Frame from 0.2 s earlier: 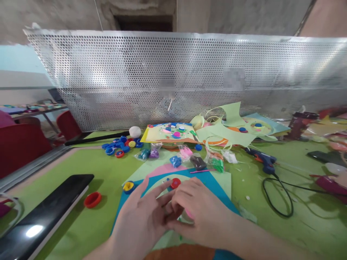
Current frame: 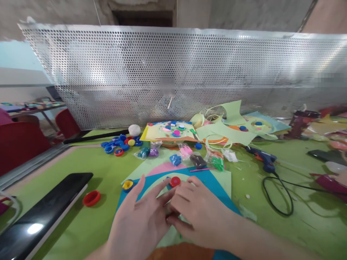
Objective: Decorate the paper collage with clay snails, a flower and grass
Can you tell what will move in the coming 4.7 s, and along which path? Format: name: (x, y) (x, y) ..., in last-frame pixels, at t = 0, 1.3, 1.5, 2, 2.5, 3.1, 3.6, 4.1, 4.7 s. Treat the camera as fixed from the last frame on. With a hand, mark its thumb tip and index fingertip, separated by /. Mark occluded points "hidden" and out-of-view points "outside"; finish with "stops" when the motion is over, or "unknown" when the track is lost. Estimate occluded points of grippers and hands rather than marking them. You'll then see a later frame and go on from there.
left hand: (152, 177)/(174, 181) (170, 197)/(176, 185) (169, 196)/(174, 187) (170, 196)/(175, 195) (169, 189)/(175, 172) (159, 194)/(174, 167) (152, 193)/(174, 166) (154, 195)/(174, 169) (148, 199)/(167, 170)
right hand: (169, 216)/(176, 212) (181, 199)/(185, 209) (180, 200)/(185, 209) (180, 198)/(183, 208) (183, 182)/(189, 198) (178, 207)/(168, 196) (176, 212)/(162, 192) (178, 211)/(162, 191) (176, 210)/(165, 188)

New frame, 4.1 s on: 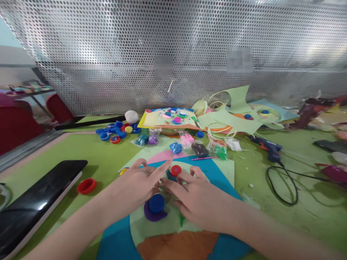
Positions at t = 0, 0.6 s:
left hand: (153, 184)/(174, 158) (146, 188)/(167, 159)

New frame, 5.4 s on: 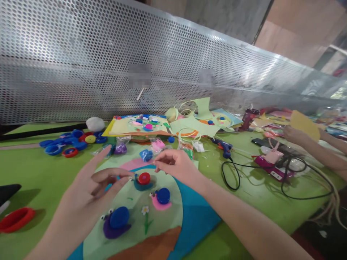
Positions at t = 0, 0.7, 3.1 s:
left hand: (129, 176)/(113, 148) (131, 178)/(126, 164) (145, 217)/(155, 202)
right hand: (153, 164)/(153, 166) (171, 170)/(176, 173) (136, 223)/(132, 177)

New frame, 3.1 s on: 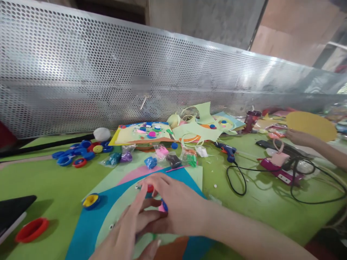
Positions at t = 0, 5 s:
left hand: (152, 225)/(161, 209) (130, 196)/(138, 197)
right hand: (144, 231)/(139, 185) (144, 202)/(144, 207)

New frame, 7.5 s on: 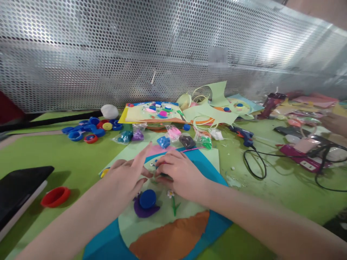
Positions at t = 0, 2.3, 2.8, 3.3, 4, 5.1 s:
right hand: (157, 180)/(157, 177) (158, 179)/(157, 179) (166, 172)/(151, 168) (164, 181)/(151, 169) (178, 154)/(168, 148) (190, 162)/(189, 155)

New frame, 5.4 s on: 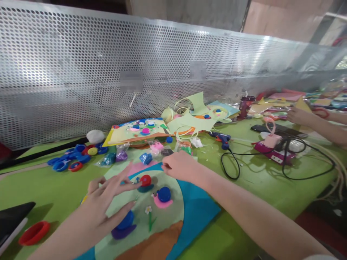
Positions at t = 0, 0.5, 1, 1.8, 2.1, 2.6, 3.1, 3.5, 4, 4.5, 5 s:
left hand: (132, 199)/(137, 173) (132, 191)/(128, 164) (132, 204)/(142, 195) (138, 211)/(137, 172) (140, 213)/(142, 176) (144, 218)/(144, 179) (146, 220)/(142, 178) (132, 213)/(136, 179) (140, 217)/(138, 179) (136, 214)/(138, 179) (135, 215)/(140, 179)
right hand: (163, 170)/(165, 171) (148, 186)/(152, 189) (142, 205)/(153, 197) (143, 202)/(153, 190) (140, 205)/(148, 186) (141, 210)/(149, 191) (140, 217)/(146, 194) (142, 210)/(146, 190) (148, 214)/(150, 196) (146, 208)/(149, 188) (145, 216)/(149, 195)

